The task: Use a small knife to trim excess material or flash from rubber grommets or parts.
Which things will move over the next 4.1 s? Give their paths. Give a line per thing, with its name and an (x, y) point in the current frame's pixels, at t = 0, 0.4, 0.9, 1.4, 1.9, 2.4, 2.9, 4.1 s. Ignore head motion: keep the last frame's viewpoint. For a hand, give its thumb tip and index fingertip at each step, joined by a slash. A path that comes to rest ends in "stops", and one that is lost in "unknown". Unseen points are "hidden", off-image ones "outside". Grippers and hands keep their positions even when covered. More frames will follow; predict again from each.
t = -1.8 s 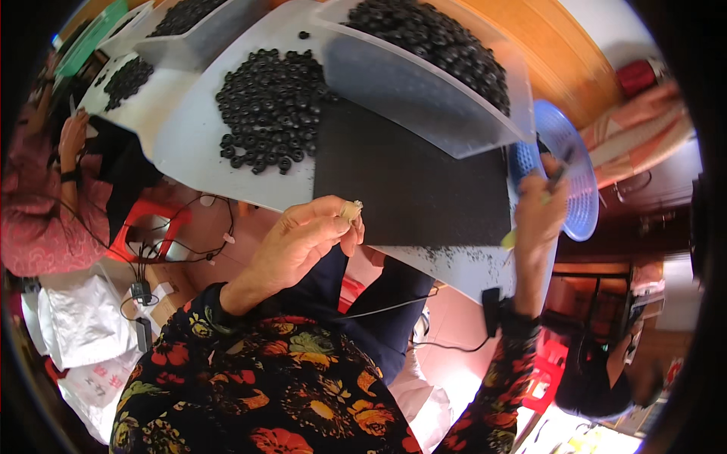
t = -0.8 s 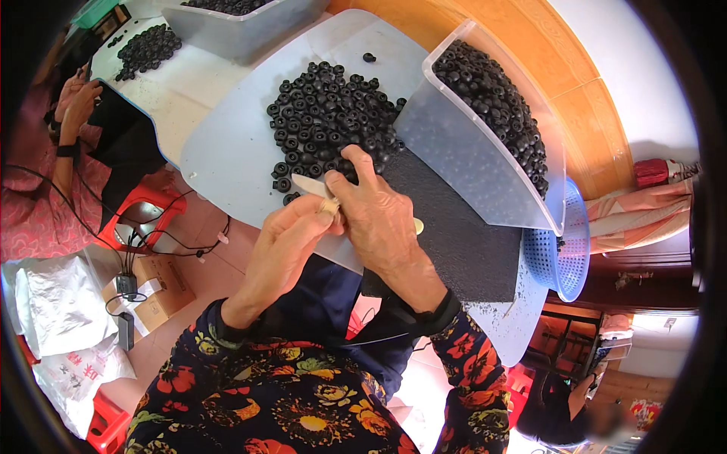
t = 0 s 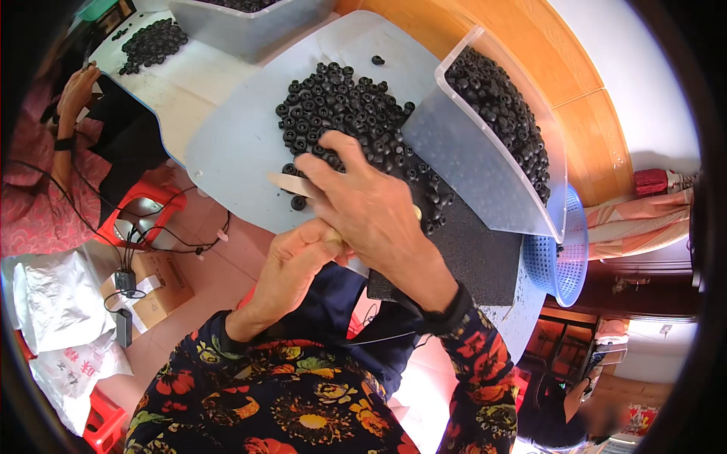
small knife with pale yellow handle: (318, 192) (301, 176) (370, 171) (387, 213) (354, 184) (410, 188) (351, 200) (333, 198)
bunch of black rubber grommets: (403, 182) (417, 178) (431, 188) (444, 198) (448, 210) (466, 217) (440, 211) (440, 211)
left hand: (330, 243)/(343, 251) (359, 269)/(367, 278) (379, 242)/(387, 251) (336, 230)/(352, 236) (320, 225)/(335, 232) (334, 216)/(348, 218) (312, 214)/(329, 214) (301, 218)/(318, 219)
right hand: (327, 193)/(324, 165) (312, 180)/(308, 167) (382, 181)/(382, 167) (388, 228)/(394, 201) (369, 195)/(370, 183) (413, 197)/(414, 187) (356, 215)/(359, 183) (346, 213)/(348, 200)

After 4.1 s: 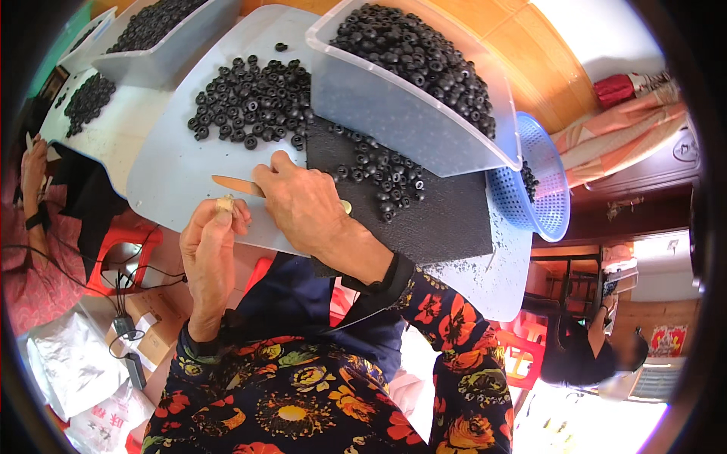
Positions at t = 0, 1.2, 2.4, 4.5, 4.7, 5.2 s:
small knife with pale yellow handle: (261, 191) (446, 225) (427, 291) (402, 307) (397, 305) (439, 318)
black rubber grommet: hidden (382, 219) (403, 279) (414, 298) (409, 321) (405, 309)
left hand: (225, 217)/(241, 214) (375, 235)/(382, 215) (399, 272)/(410, 265) (406, 302)/(420, 291) (403, 323)/(414, 315) (401, 316)/(405, 303)
right hand: (279, 202)/(275, 189) (440, 234)/(448, 224) (408, 283)/(410, 274) (402, 301)/(412, 302) (398, 300)/(406, 303) (425, 314)/(412, 314)

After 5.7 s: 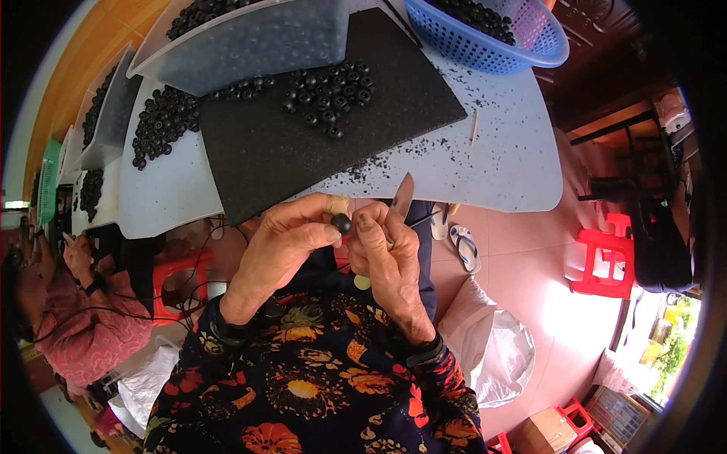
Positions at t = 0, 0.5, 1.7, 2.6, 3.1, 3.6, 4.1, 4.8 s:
small knife with pale yellow handle: (392, 225) (434, 165) (341, 194) (389, 225) (359, 228) (359, 227) (387, 230) (394, 224)
black rubber grommet: hidden hidden (318, 187) (348, 211) (352, 213) (355, 213) (346, 245) (348, 228)
left hand: (333, 232)/(350, 216) (336, 230)/(348, 211) (314, 192)/(325, 174) (343, 219)/(354, 207) (339, 226)/(357, 208) (343, 222)/(361, 204) (341, 262)/(354, 248) (343, 235)/(353, 224)
right hand: (364, 220)/(354, 232) (406, 162)/(389, 164) (336, 205)/(344, 181) (371, 214)/(370, 220) (353, 232)/(366, 230) (353, 231)/(368, 228) (374, 229)/(375, 237) (368, 223)/(361, 238)

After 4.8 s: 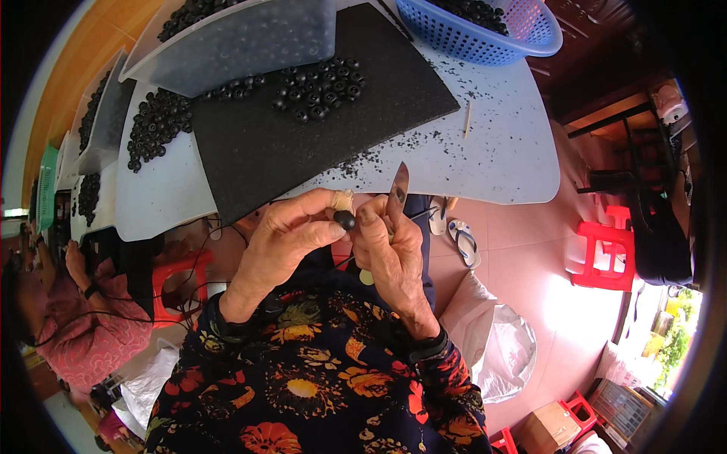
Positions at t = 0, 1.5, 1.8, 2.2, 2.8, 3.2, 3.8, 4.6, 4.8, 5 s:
small knife with pale yellow handle: (391, 216) (366, 93) (370, 99) (338, 173) (391, 186) (393, 193) (391, 205) (355, 216) stops
black rubber grommet: hidden (361, 98) (363, 101) (353, 131) (335, 189) (336, 189) (342, 195) (347, 197) stops
left hand: (339, 228)/(349, 217) (312, 172)/(322, 163) (314, 172)/(324, 169) (310, 164)/(327, 163) (324, 191)/(336, 178) (332, 198)/(343, 177) (337, 208)/(351, 184) (334, 209)/(351, 188) (333, 212)/(352, 188) (335, 213)/(355, 193)
right hand: (364, 215)/(358, 231) (363, 107)/(368, 88) (367, 109)/(375, 95) (339, 180)/(339, 158) (348, 186)/(348, 176) (362, 185)/(352, 187) (366, 201)/(361, 210) (348, 223)/(361, 215) stops

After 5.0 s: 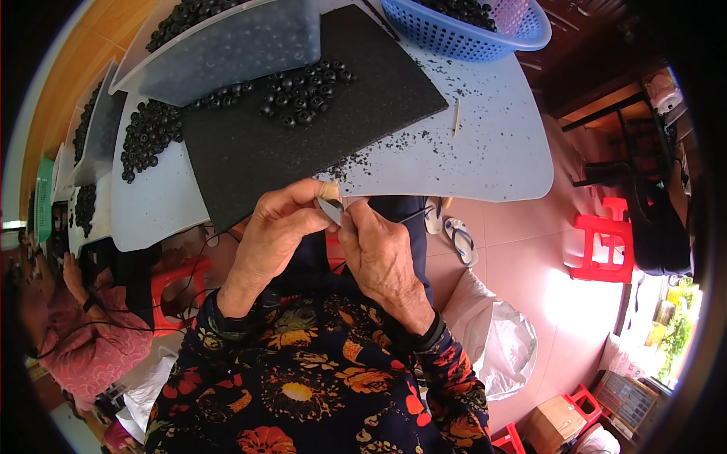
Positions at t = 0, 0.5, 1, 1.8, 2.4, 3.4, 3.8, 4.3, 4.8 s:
small knife with pale yellow handle: (342, 222) (368, 224) (378, 218) (456, 13) (379, 89) (385, 206) (389, 209) (354, 226) (352, 224)
black rubber grommet: (334, 204) (324, 226) (337, 222) hidden hidden hidden hidden hidden hidden
black rubber grommet: hidden hidden hidden hidden (350, 100) (340, 202) stops
left hand: (323, 218)/(342, 197) (316, 235)/(325, 227) (325, 230)/(336, 217) (282, 172)/(296, 170) (291, 172)/(309, 161) (337, 212)/(343, 195) (335, 215)/(344, 191) (336, 216)/(347, 197) (331, 220)/(345, 201)
right hand: (336, 226)/(351, 221) (348, 221)/(344, 230) (351, 216)/(345, 224) (418, 21)/(426, 4) (347, 110)/(359, 98) (365, 197)/(357, 205) (364, 202)/(357, 210) (349, 227)/(359, 227) (348, 228)/(361, 228)

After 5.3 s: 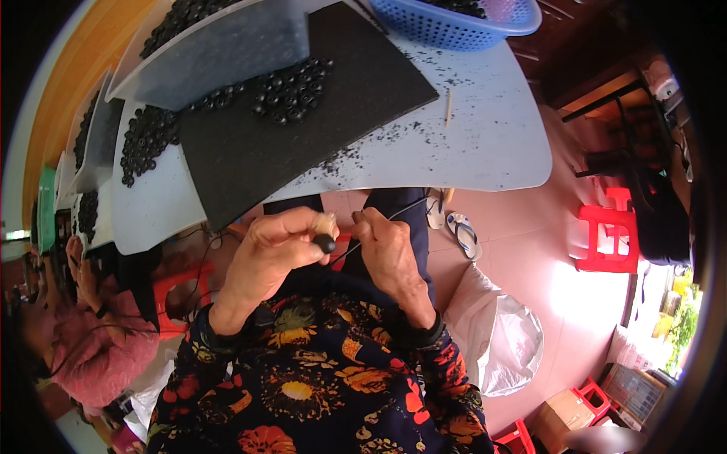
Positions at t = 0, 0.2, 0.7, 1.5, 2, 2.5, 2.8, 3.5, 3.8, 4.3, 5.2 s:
small knife with pale yellow handle: (361, 225) (378, 219) (372, 216) (421, 126) (356, 57) (363, 89) (332, 173) (371, 188) (373, 194) (336, 212) (349, 209)
black rubber grommet: (324, 243) (320, 223) (328, 224) hidden hidden hidden hidden hidden hidden hidden hidden
black rubber grommet: hidden hidden hidden hidden hidden (349, 98) (310, 178) (325, 188) (321, 192) (325, 194) (305, 242)
left hand: (316, 246)/(330, 238) (312, 233)/(327, 221) (323, 235)/(335, 213) (304, 194)/(321, 172) (286, 169)/(298, 157) (299, 169)/(311, 161) (299, 163)/(315, 161) (320, 198)/(332, 177) (313, 201)/(327, 180) (314, 204)/(331, 182) (294, 245)/(311, 227)
right hand: (355, 218)/(359, 224) (354, 221)/(351, 233) (350, 212)/(341, 231) (391, 114)/(383, 102) (341, 71)/(341, 53) (349, 108)/(357, 92) (315, 183)/(314, 158) (335, 184)/(336, 191) (344, 192)/(345, 196) (334, 214)/(344, 207) (343, 207)/(351, 203)

